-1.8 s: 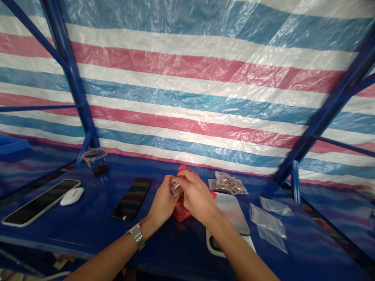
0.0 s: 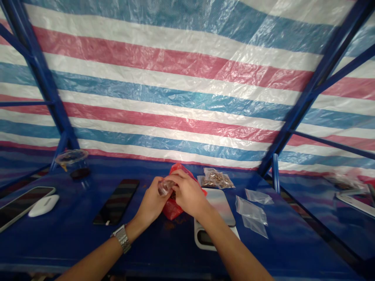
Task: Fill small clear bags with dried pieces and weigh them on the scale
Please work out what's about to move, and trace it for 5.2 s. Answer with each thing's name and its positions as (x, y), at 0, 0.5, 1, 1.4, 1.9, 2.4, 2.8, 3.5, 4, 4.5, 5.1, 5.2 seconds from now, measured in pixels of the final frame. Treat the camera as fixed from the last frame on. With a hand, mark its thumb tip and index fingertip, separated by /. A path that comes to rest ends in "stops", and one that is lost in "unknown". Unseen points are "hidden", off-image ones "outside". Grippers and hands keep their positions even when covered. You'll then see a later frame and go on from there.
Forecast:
small clear zip bag: (163, 189) (162, 188) (159, 184) (165, 180) (200, 185) (216, 191) (210, 204) (178, 195) (160, 190) (169, 190) stops
small clear scoop cup: (169, 186) (168, 185) (179, 183) (178, 191) (180, 191) (181, 191) (181, 191) (178, 194) (180, 194) (176, 187) (177, 186) (178, 184)
left hand: (173, 188)/(167, 185) (171, 188)/(166, 184) (168, 183)/(164, 183) (173, 184)/(165, 173) (206, 195)/(197, 176) (221, 198)/(212, 186) (214, 198)/(211, 195) unknown
right hand: (176, 188)/(162, 181) (172, 187)/(163, 179) (178, 188)/(175, 181) (179, 182)/(176, 177) (214, 182)/(212, 181) (228, 182)/(228, 176) (215, 188)/(216, 183) (183, 195)/(175, 192) (180, 194)/(175, 190) (180, 191)/(170, 187) (184, 190)/(172, 184) (183, 188)/(172, 182)

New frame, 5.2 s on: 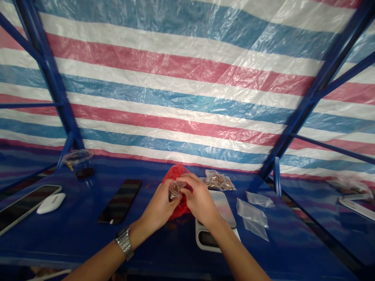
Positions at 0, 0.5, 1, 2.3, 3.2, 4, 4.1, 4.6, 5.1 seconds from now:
small clear zip bag: (173, 192) (170, 187) (183, 188) (215, 206) (212, 201) (180, 183) (178, 182) (180, 179) (187, 179)
left hand: (179, 193)/(180, 189) (175, 188)/(173, 182) (188, 190)/(186, 173) (184, 187)/(183, 184) (169, 185)/(168, 182) (161, 180)/(162, 173) (160, 179)/(161, 173) (169, 176)/(170, 166) (178, 180)/(181, 174)
right hand: (186, 189)/(175, 182) (186, 184)/(183, 174) (189, 184)/(182, 181) (235, 186)/(228, 183) (206, 198)/(215, 190) (187, 185)/(177, 176) (185, 183)/(177, 175) (185, 180)/(178, 170) (188, 183)/(183, 173)

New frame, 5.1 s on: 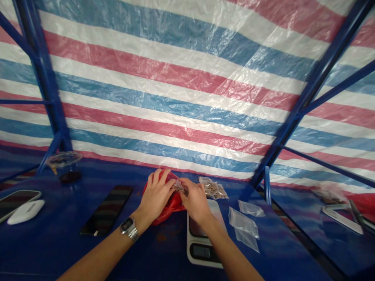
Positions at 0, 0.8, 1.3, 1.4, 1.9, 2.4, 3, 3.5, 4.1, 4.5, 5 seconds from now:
small clear zip bag: (180, 187) (215, 200) (213, 215) (213, 215) (213, 215) (212, 210) (172, 185) (175, 184) (209, 207) (211, 212) (211, 212)
left hand: (172, 188)/(175, 181) (199, 195)/(201, 186) (187, 203)/(192, 201) (183, 200)/(188, 197) (182, 197)/(182, 194) (180, 185)/(182, 183) (154, 180)/(152, 175) (153, 181)/(153, 178) (184, 210)/(188, 205) (175, 201)/(179, 199) (178, 197)/(179, 194)
right hand: (181, 191)/(177, 181) (214, 206)/(210, 192) (226, 202)/(220, 191) (229, 198)/(223, 190) (225, 197)/(218, 195) (209, 216)/(206, 199) (175, 187)/(169, 178) (175, 188)/(173, 177) (209, 212)/(204, 193) (219, 195)/(215, 186) (215, 199)/(211, 192)

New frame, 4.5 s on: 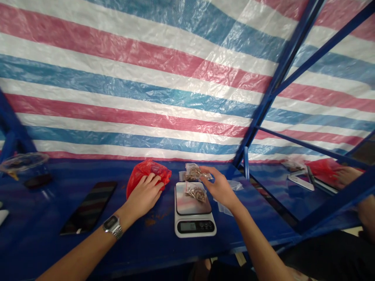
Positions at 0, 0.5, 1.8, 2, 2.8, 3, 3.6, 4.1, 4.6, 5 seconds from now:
small clear zip bag: (196, 192) (196, 192) (196, 192) (196, 189) (164, 186) (138, 174) (126, 183) (128, 176) (149, 173) (149, 173)
small clear scoop cup: hidden hidden hidden hidden hidden (147, 186) (153, 178) (153, 174) (155, 166) (156, 165)
left hand: (161, 188)/(165, 187) (163, 184)/(165, 181) (165, 178)/(167, 178) (161, 176)/(162, 177) (167, 176)/(168, 170) (142, 164)/(141, 161) (136, 179)/(135, 187) (137, 173)/(133, 170) (153, 176)/(150, 170) (153, 176)/(149, 170)
right hand: (202, 177)/(198, 169) (199, 181)/(195, 176) (197, 187)/(195, 179) (193, 193)/(192, 180) (166, 184)/(165, 172) (164, 175)/(159, 169) (157, 177)/(152, 176) (156, 176)/(152, 173) (163, 165)/(154, 162) (162, 165)/(152, 162)

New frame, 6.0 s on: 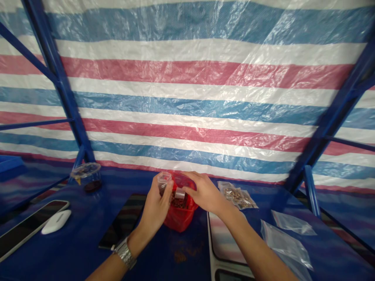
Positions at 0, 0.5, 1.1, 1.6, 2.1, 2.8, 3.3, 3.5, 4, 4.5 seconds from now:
small clear zip bag: (165, 184) (207, 202) (233, 225) (236, 238) (236, 238) (236, 238) (236, 231) (213, 207) (183, 203) (183, 203)
left hand: (171, 180)/(169, 175) (199, 214)/(204, 184) (231, 210)/(232, 213) (205, 207)/(208, 205) (203, 207)/(210, 208) (214, 208)/(219, 210) (233, 227)/(230, 226) (218, 211)/(214, 208) (186, 202)/(187, 200) (180, 204)/(187, 204)
right hand: (184, 185)/(179, 172) (218, 209)/(216, 213) (244, 212)/(243, 199) (251, 207)/(248, 198) (268, 214)/(261, 209) (252, 217)/(246, 219) (236, 209)/(232, 214) (215, 193)/(211, 197) (180, 187)/(180, 195) (180, 189)/(178, 195)

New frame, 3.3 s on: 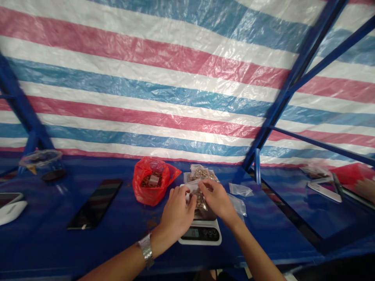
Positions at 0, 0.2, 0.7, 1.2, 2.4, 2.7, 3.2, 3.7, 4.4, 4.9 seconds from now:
small clear zip bag: (197, 198) (179, 183) (154, 182) (154, 183) (158, 185) (156, 182) (180, 188) (197, 198) stops
left hand: (194, 196)/(193, 196) (184, 185)/(181, 184) (157, 182)/(159, 181) (151, 184)/(159, 183) (147, 189)/(156, 185) (150, 181)/(156, 177) (176, 180)/(179, 178) (181, 181)/(183, 182) (176, 178)/(179, 179) (176, 178)/(178, 180)
right hand: (199, 182)/(196, 187) (182, 172)/(179, 175) (152, 169)/(152, 177) (152, 171)/(150, 177) (156, 173)/(153, 178) (159, 172)/(157, 175) (190, 178)/(188, 180) (213, 179)/(212, 175) (219, 182)/(216, 180) (215, 182)/(211, 183)

